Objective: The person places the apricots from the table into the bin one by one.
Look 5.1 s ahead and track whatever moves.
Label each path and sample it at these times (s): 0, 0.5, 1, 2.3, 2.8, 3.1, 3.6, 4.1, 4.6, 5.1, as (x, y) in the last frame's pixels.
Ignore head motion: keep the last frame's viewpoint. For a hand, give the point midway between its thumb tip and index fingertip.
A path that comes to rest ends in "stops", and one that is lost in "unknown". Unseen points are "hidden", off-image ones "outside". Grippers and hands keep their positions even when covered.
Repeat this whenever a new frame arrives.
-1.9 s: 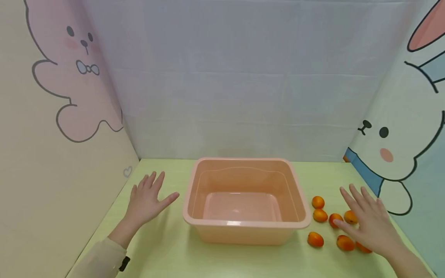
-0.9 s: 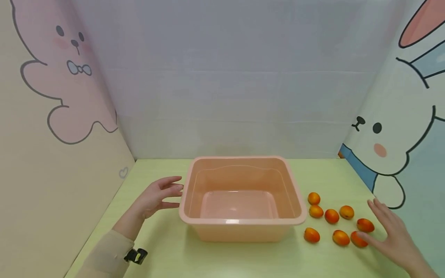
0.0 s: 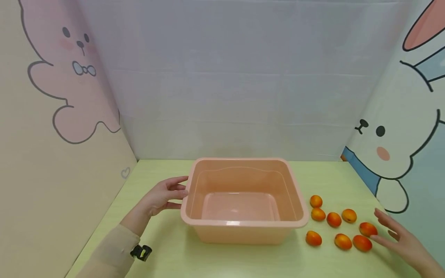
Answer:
red-orange apricot: (368, 229) (368, 229) (368, 229) (331, 178) (301, 156) (273, 148) (232, 162) (219, 176) (219, 187) (221, 197)
right hand: (371, 218) (366, 225) (364, 227) (329, 178) (299, 156) (272, 149) (230, 162) (216, 177) (217, 189) (219, 198)

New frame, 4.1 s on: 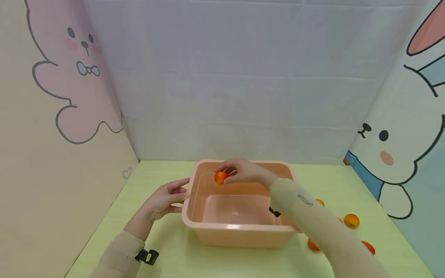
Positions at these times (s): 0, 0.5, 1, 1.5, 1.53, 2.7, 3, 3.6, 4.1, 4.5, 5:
red-orange apricot: (221, 178) (221, 189) (223, 199) (208, 221) (208, 221) hidden hidden hidden hidden hidden hidden
red-orange apricot: (369, 248) (369, 248) (369, 248) (369, 248) (369, 248) (369, 248) (369, 248) (369, 248) (369, 248) (368, 252) (369, 238)
right hand: (218, 179) (219, 191) (221, 200) (221, 187) (221, 185) (300, 187) (315, 197) (348, 223) (357, 239) (356, 247) (360, 235)

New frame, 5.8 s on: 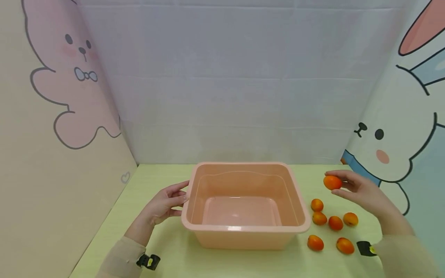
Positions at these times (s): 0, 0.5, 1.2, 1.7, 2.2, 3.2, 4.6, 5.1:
red-orange apricot: (332, 182) (302, 158) (249, 158) (230, 166) (225, 176) (224, 192) (207, 220) (207, 220)
right hand: (328, 182) (298, 159) (245, 161) (226, 169) (222, 178) (223, 188) (297, 174) (333, 192)

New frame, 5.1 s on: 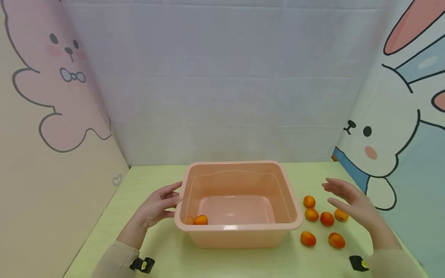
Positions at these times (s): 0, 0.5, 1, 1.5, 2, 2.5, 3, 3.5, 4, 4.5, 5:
yellow-orange apricot: (341, 215) (341, 215) (341, 215) (342, 214) (345, 208) (335, 184) (310, 156) (272, 143) (229, 162) (214, 177) (213, 187)
right hand: (324, 189) (337, 197) (340, 206) (340, 212) (342, 207) (333, 184) (309, 155) (271, 143) (227, 162) (211, 177) (211, 187)

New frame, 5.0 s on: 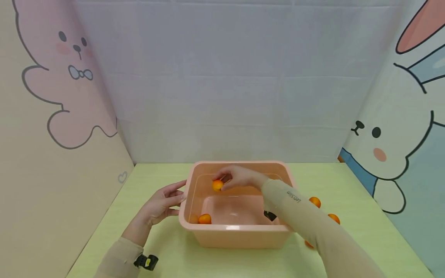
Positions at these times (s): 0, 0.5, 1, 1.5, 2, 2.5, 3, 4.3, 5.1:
yellow-orange apricot: (218, 186) (215, 211) stops
orange apricot: (343, 243) (343, 243) (343, 243) (343, 243) (343, 243) (343, 243) (343, 243) (346, 216) (314, 157)
right hand: (215, 186) (219, 176) (244, 156) (280, 168) (316, 188) (335, 214) (339, 230) (341, 215) (311, 159)

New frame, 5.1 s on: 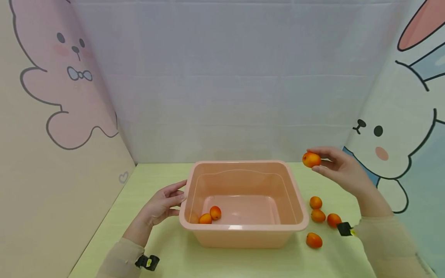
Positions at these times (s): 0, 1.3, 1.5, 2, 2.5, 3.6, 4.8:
orange apricot: (311, 160) (227, 168) (225, 179) (228, 189) (229, 205) stops
right hand: (310, 160) (224, 168) (222, 178) (225, 189) (225, 190) (279, 173) (314, 222)

